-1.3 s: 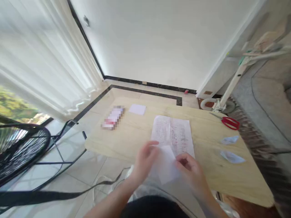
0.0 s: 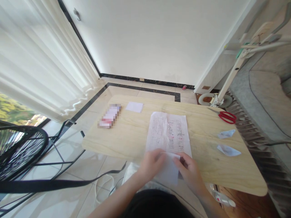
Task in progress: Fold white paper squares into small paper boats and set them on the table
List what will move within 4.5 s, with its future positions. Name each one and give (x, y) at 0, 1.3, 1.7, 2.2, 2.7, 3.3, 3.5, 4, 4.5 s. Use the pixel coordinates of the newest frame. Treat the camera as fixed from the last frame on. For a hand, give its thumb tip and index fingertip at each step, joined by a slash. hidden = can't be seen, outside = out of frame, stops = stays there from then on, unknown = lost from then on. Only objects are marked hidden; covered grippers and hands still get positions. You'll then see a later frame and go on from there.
white paper square: (168, 168) (172, 162) (170, 160) (172, 161) (171, 158) (170, 164) (171, 168) (167, 165) (164, 165)
left hand: (164, 154)/(168, 157) (167, 155)/(167, 149) (165, 152)/(165, 152) (166, 153)/(168, 150) (164, 151)/(163, 148) (162, 153)/(167, 157) (162, 154)/(167, 158) (165, 161)/(166, 153) (103, 117)/(100, 115)
right hand: (174, 157)/(172, 159) (179, 152)/(177, 152) (178, 154)/(176, 152) (179, 154)/(175, 153) (177, 156)/(175, 155) (179, 165)/(177, 162) (180, 169)/(176, 166) (175, 162)/(171, 159) (173, 160)/(171, 159)

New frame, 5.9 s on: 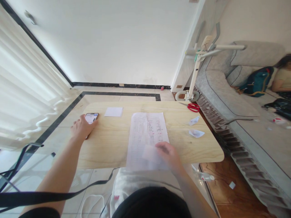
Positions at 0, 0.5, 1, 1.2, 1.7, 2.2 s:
left hand: (97, 120)/(84, 116) (76, 116)/(65, 112) (135, 160)/(137, 158) (148, 155)/(148, 153) (150, 151)/(151, 154) (147, 145)/(148, 145)
right hand: (157, 150)/(155, 148) (158, 148)/(157, 145) (157, 147)/(157, 144) (158, 149)/(158, 146) (153, 147)/(153, 150) (154, 142)/(153, 145)

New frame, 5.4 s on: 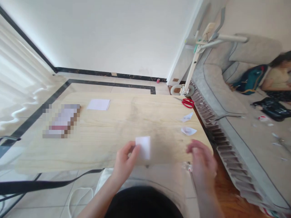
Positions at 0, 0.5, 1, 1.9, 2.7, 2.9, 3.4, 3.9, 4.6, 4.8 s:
white paper square: (143, 148) (140, 164) (141, 162) (140, 167) (137, 166) (137, 165) (139, 161) (137, 157) stops
left hand: (139, 146)/(141, 149) (136, 156)/(139, 156) (138, 154)/(140, 156) (136, 157)/(139, 159) (134, 155)/(136, 160) (134, 154)/(135, 160) (137, 156)/(140, 158) (135, 153)/(136, 161) (135, 154)/(136, 162) (135, 154)/(136, 164)
right hand: (196, 151)/(194, 144) (142, 153)/(141, 157) (144, 152)/(142, 155) (144, 154)/(142, 159) (143, 153)/(143, 165) (143, 153)/(145, 166) (144, 152)/(145, 162) (140, 155)/(144, 166) stops

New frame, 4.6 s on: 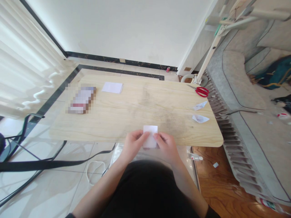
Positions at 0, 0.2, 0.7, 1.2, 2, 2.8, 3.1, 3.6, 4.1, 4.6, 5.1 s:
white paper square: (150, 136) (150, 137) (150, 136) (150, 136) (152, 133) (155, 133) stops
left hand: (150, 132)/(150, 140) (150, 132)/(149, 141) (150, 132)/(149, 141) (150, 133)/(150, 140) (149, 134)/(151, 139) (147, 134)/(146, 139) (147, 134)/(146, 138) (147, 133)/(146, 128) (147, 134)/(147, 129) (146, 136)/(147, 139) (149, 141)/(148, 150)
right hand: (154, 134)/(156, 144) (155, 134)/(156, 144) (155, 133)/(157, 145) (155, 133)/(157, 145) (155, 134)/(158, 144) (150, 140)/(148, 143) (150, 140)/(147, 144) (150, 139)/(147, 142) (149, 139)/(146, 142) (150, 138)/(148, 142) (150, 138)/(148, 146)

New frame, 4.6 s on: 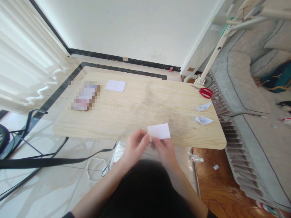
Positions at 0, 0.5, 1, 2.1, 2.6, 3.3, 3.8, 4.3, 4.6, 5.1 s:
white paper square: (159, 131) (157, 133) (157, 133) (154, 139) (155, 138) (138, 130) (155, 136) (154, 138) (157, 141) (160, 139)
left hand: (149, 136)/(150, 139) (151, 141)/(151, 150) (151, 140)/(150, 151) (152, 143)/(147, 158) (155, 144)/(154, 156) (137, 136)/(132, 152) (154, 142)/(151, 156) (151, 143)/(143, 158) (153, 144)/(145, 158) (151, 140)/(147, 153)
right hand: (153, 137)/(150, 142) (153, 138)/(150, 146) (154, 137)/(151, 147) (155, 140)/(151, 148) (156, 139)/(153, 149) (180, 134)/(176, 144) (157, 139)/(157, 152) (176, 133)/(170, 136) (166, 135)/(165, 139) (171, 136)/(169, 140)

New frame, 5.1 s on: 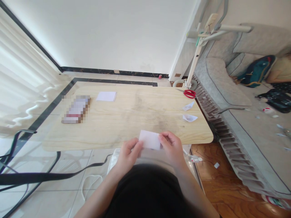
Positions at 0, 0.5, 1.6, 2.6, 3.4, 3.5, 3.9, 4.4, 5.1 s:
white paper square: (150, 140) (150, 138) (144, 139) (144, 145) (147, 146) (147, 146) (147, 146) (150, 142) (147, 146)
left hand: (142, 141)/(139, 155) (144, 142)/(144, 153) (138, 141)/(136, 156) (137, 142)/(135, 155) (145, 150)/(140, 164) (145, 149)/(144, 158) (145, 145)/(145, 156) (134, 135)/(140, 147) (145, 141)/(146, 142)
right hand: (159, 135)/(158, 139) (155, 137)/(158, 147) (145, 145)/(147, 154) (151, 144)/(150, 147) (153, 137)/(151, 137) (153, 137)/(151, 138) (152, 138)/(150, 138) (154, 142)/(151, 140) (151, 141)/(150, 142)

